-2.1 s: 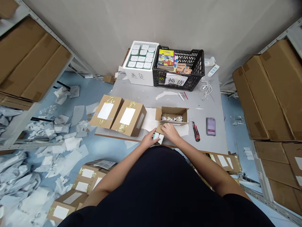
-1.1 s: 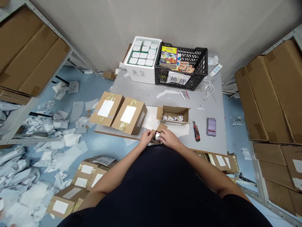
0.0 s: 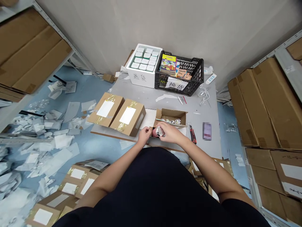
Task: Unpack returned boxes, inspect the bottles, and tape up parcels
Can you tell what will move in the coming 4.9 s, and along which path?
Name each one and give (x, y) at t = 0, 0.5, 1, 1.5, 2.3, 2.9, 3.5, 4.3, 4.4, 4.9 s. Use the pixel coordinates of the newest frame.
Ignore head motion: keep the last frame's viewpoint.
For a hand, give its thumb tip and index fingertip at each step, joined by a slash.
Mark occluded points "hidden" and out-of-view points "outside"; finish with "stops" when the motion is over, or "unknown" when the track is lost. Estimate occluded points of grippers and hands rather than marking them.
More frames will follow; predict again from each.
small white and green product box: (154, 133) (155, 128) (159, 125) (159, 125) (159, 125) (152, 129) (151, 130) (153, 132) stops
pink bottle: (158, 132) (173, 128) (175, 132) (175, 127) (170, 129) (163, 126) (157, 127) (158, 131) (158, 131) (155, 132)
left hand: (151, 129)/(150, 133) (158, 134)/(156, 123) (166, 136)/(176, 135) (163, 132)/(169, 127) (158, 137)/(160, 125) (151, 130)/(151, 130) (149, 129)/(148, 133) (150, 130)/(149, 133) stops
right hand: (162, 136)/(157, 128) (181, 126)/(183, 116) (190, 122)/(180, 115) (190, 121)/(186, 107) (179, 129)/(180, 115) (166, 130)/(173, 117) (159, 132)/(161, 120) (159, 138)/(158, 126) (158, 138)/(157, 127) (156, 138)/(154, 129)

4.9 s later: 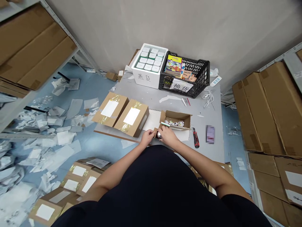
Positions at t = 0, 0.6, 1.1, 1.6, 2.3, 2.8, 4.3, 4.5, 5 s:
small white and green product box: (159, 134) (160, 133) (162, 133) (162, 133) (162, 135) (171, 134) (160, 26) (161, 34) (161, 37)
left hand: (155, 132)/(154, 136) (156, 133)/(155, 134) (158, 134)/(158, 126) (158, 138)/(160, 135) (159, 139)/(158, 129) (167, 139)/(163, 126) (159, 25)/(159, 17) (159, 33)/(159, 26) (160, 35)/(160, 29)
right hand: (160, 140)/(159, 131) (164, 136)/(163, 131) (165, 136)/(165, 128) (163, 139)/(162, 134) (162, 141)/(164, 130) (171, 143)/(173, 127) (160, 33)/(165, 19) (161, 39)/(165, 27) (161, 40)/(163, 32)

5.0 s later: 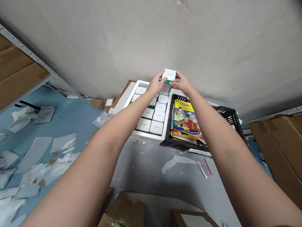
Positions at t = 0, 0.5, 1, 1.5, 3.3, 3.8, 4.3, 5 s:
small white and green product box: (168, 79) (165, 92) stops
left hand: (167, 77)/(166, 68) (163, 97)/(164, 94) (163, 123)/(165, 115) outside unknown
right hand: (168, 84)/(171, 73) (166, 97)/(166, 94) (192, 127)/(186, 121) outside unknown

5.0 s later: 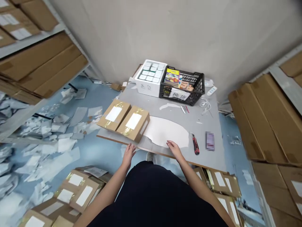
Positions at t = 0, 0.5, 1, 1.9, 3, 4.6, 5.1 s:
taped cardboard parcel with white label: (134, 123) (135, 124) (154, 128) (172, 132) (174, 127) (174, 131) (173, 130)
left hand: (133, 145)/(131, 143) (124, 135)/(121, 134) (140, 130)/(139, 127) (161, 118)/(164, 123) (161, 117)/(161, 117) (165, 127)/(163, 124) (168, 138)/(171, 134)
right hand: (168, 143)/(166, 141) (141, 110)/(142, 108) (167, 123)/(166, 120) (193, 126)/(188, 127) (195, 125)/(193, 124) (190, 131)/(191, 127) (194, 145)/(197, 142)

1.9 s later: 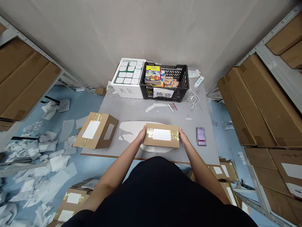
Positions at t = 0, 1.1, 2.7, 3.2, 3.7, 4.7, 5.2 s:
red and black utility knife: (187, 141) (187, 141) (187, 141) (186, 140) (188, 138) (160, 131) (159, 132)
left hand: (145, 125)/(150, 129) (144, 125)/(145, 124) (149, 136)/(148, 131) (154, 147)/(158, 141) (156, 148)/(160, 140) (154, 149)/(158, 140) (153, 147)/(158, 140)
right hand: (180, 128)/(176, 129) (182, 128)/(180, 125) (178, 134)/(179, 129) (185, 145)/(188, 141) (187, 143)/(189, 138) (161, 135)/(153, 132) (160, 135)/(153, 132)

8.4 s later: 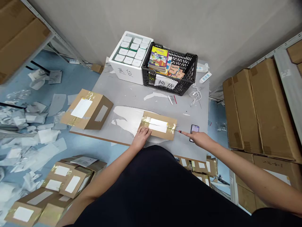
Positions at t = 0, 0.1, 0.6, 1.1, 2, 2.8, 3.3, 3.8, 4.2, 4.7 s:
red and black utility knife: (185, 134) (190, 135) (183, 135) (181, 134) (180, 139) (180, 146) (183, 137) (180, 138) (180, 142) (179, 147)
left hand: (145, 136)/(152, 131) (145, 136)/(152, 131) (156, 136)/(160, 126) stops
right hand: (196, 137)/(183, 132) (197, 140)/(187, 134) (182, 140)/(184, 133) (179, 140)/(182, 131) (179, 146)/(181, 136) (181, 154)/(181, 142) (182, 143)/(184, 135) (179, 145)/(181, 135) (179, 150)/(181, 139) (179, 155)/(179, 144)

